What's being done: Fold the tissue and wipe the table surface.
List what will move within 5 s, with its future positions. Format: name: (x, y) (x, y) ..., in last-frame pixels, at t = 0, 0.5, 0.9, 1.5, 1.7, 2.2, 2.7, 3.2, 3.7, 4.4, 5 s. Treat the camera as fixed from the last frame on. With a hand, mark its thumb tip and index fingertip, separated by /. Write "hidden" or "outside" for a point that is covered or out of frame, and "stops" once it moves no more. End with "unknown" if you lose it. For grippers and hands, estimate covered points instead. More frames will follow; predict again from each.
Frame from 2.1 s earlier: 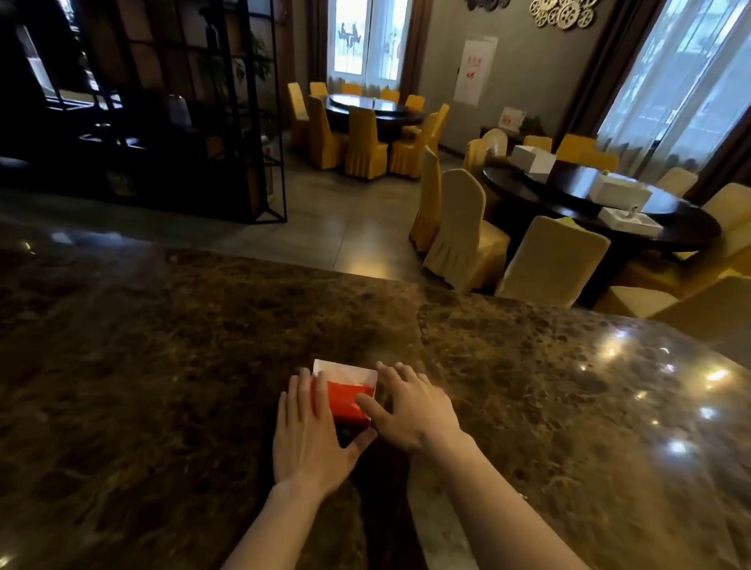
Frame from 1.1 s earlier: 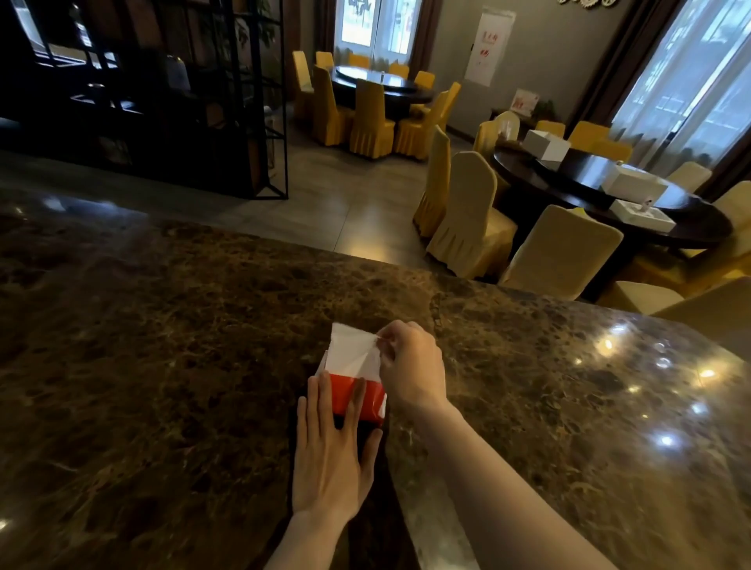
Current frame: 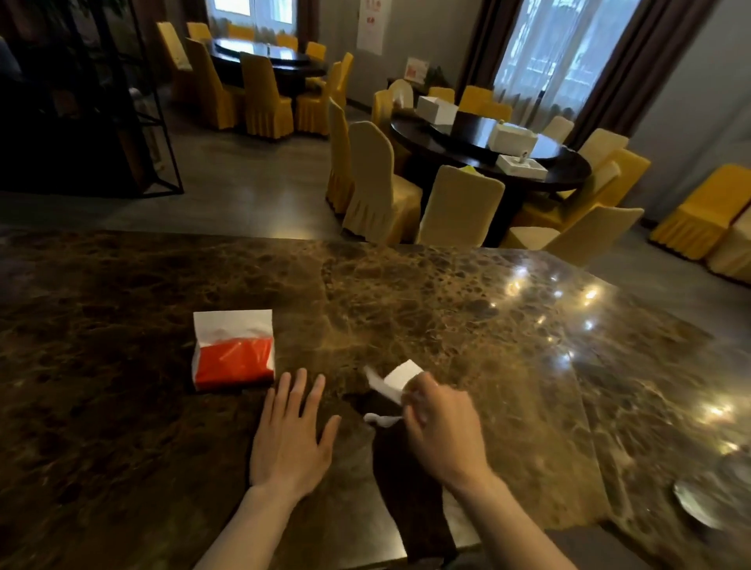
white paper tissue: (395, 380) (387, 421) (397, 416) (387, 428) (396, 412) (411, 403) (380, 405) (417, 398) (357, 418) (427, 396) (455, 395)
left hand: (338, 413)/(321, 371) (335, 409)/(320, 372) (334, 409)/(320, 371) (331, 411)/(319, 373) (329, 410)/(319, 374) (330, 411)/(319, 372) (331, 410)/(320, 373) (331, 409)/(319, 370) (324, 408)/(318, 371) (323, 406)/(319, 370) (329, 408)/(315, 369)
right hand: (406, 403)/(408, 400) (372, 428)/(386, 391) (381, 427)/(399, 388) (372, 441)/(383, 398) (383, 423)/(403, 386) (426, 406)/(421, 406) (368, 441)/(360, 398) (405, 434)/(391, 397) (356, 455)/(342, 435) (431, 417)/(420, 398) (467, 425)/(446, 402)

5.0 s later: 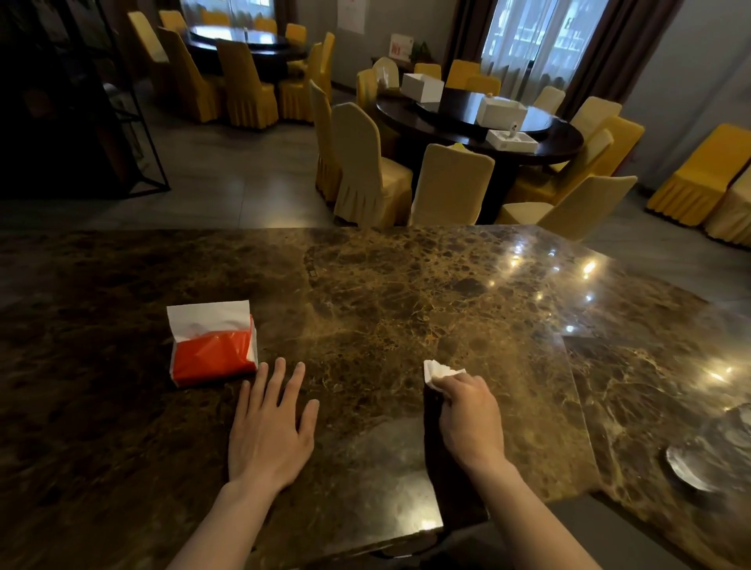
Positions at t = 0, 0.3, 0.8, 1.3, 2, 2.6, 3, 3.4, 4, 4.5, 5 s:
white paper tissue: (441, 375) (419, 379) (347, 407) (348, 402) (413, 383) (394, 388) (390, 392) (375, 395) (345, 390) (417, 386) (404, 387)
left hand: (312, 397)/(297, 358) (290, 417)/(267, 372) stops
right hand: (455, 404)/(433, 383) (427, 413)/(403, 386) (352, 449)/(336, 425) (345, 442)/(336, 428) (416, 413)/(405, 396) (402, 387)/(386, 368) (403, 399)/(399, 390) (380, 407)/(378, 403) (344, 403)/(343, 400) (422, 388)/(416, 385) (407, 393)/(402, 398)

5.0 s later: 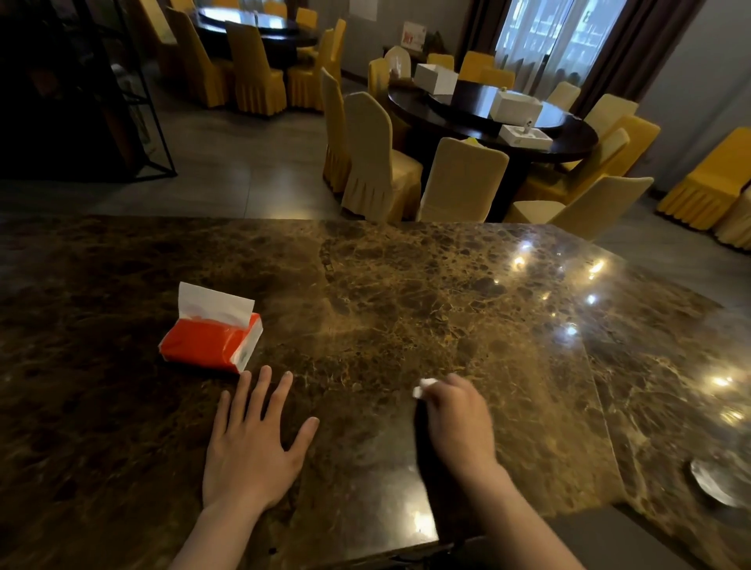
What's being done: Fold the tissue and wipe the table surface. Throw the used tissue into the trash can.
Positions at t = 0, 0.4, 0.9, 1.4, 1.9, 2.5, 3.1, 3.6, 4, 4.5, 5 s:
white paper tissue: (425, 389) (377, 408) (349, 422) (359, 396) (345, 389) (342, 379) (426, 389) (361, 430) (454, 386) (381, 409) (396, 407)
right hand: (428, 395)/(423, 400) (383, 422)/(375, 420) (352, 437)/(343, 436) (361, 403)/(353, 405) (347, 392)/(341, 396) (348, 389)/(341, 386) (432, 405)/(422, 403) (358, 439)/(352, 437) (465, 397)/(452, 382) (386, 415)/(375, 408) (397, 416)/(388, 396)

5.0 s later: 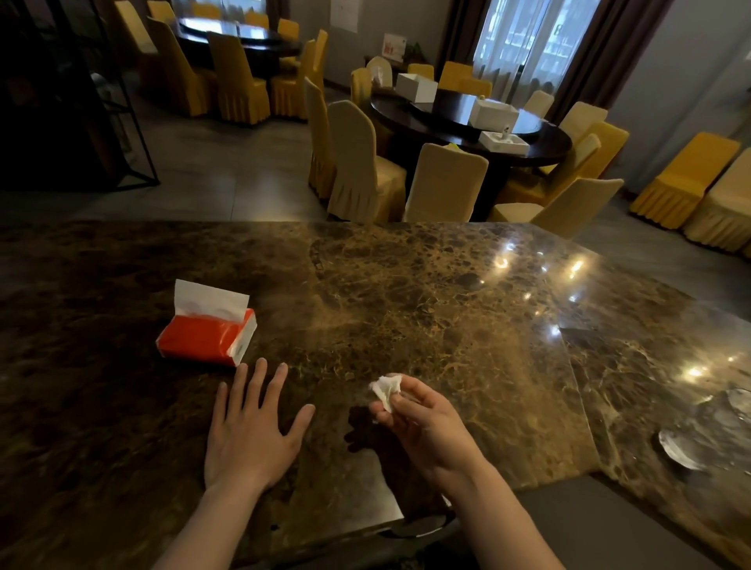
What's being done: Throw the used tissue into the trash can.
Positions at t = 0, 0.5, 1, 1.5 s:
white paper tissue: (387, 389) (356, 434) outside hidden
right hand: (389, 398)/(380, 379) (353, 440)/(353, 429) outside outside

